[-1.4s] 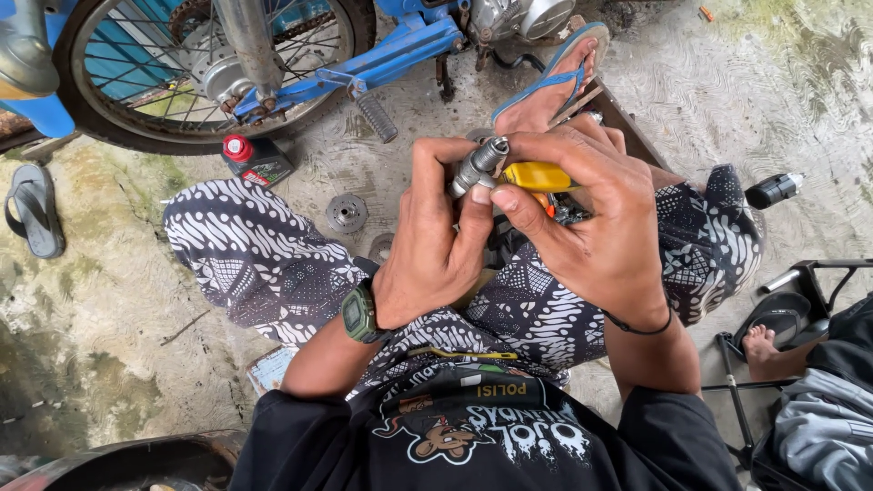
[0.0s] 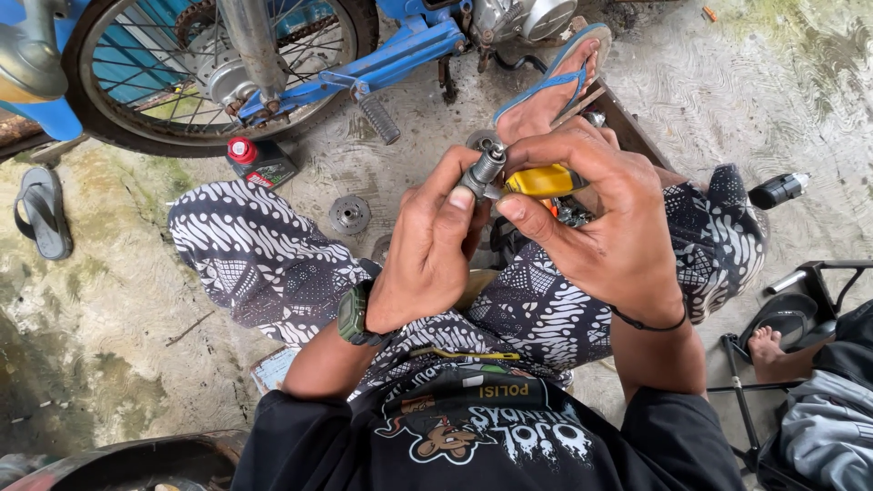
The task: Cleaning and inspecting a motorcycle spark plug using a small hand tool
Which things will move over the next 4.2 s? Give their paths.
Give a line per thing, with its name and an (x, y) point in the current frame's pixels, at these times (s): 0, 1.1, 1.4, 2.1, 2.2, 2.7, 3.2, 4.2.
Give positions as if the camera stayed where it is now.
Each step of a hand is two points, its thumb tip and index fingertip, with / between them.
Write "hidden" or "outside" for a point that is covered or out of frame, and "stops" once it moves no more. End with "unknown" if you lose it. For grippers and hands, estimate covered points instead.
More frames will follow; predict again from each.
metal spark plug: (484, 168) (448, 182) (466, 175) (487, 185) (487, 183) (489, 182) (486, 194) (483, 175)
yellow-handled utility knife: (539, 180) (544, 190) (546, 194) (526, 201) (527, 200) (532, 194) (538, 188) (532, 184)
left hand: (466, 185)/(498, 182) (435, 185)/(478, 184) (464, 187)/(480, 203) (476, 191)/(505, 184) (475, 190)/(505, 178) (475, 188)/(502, 189) (467, 185)/(504, 177) (479, 194)/(488, 171)
right hand: (499, 198)/(513, 169) (512, 207)/(513, 184) (520, 205)/(515, 168) (496, 216)/(503, 180) (497, 213)/(503, 179) (499, 208)/(507, 180) (507, 205)/(509, 176) (493, 201)/(501, 166)

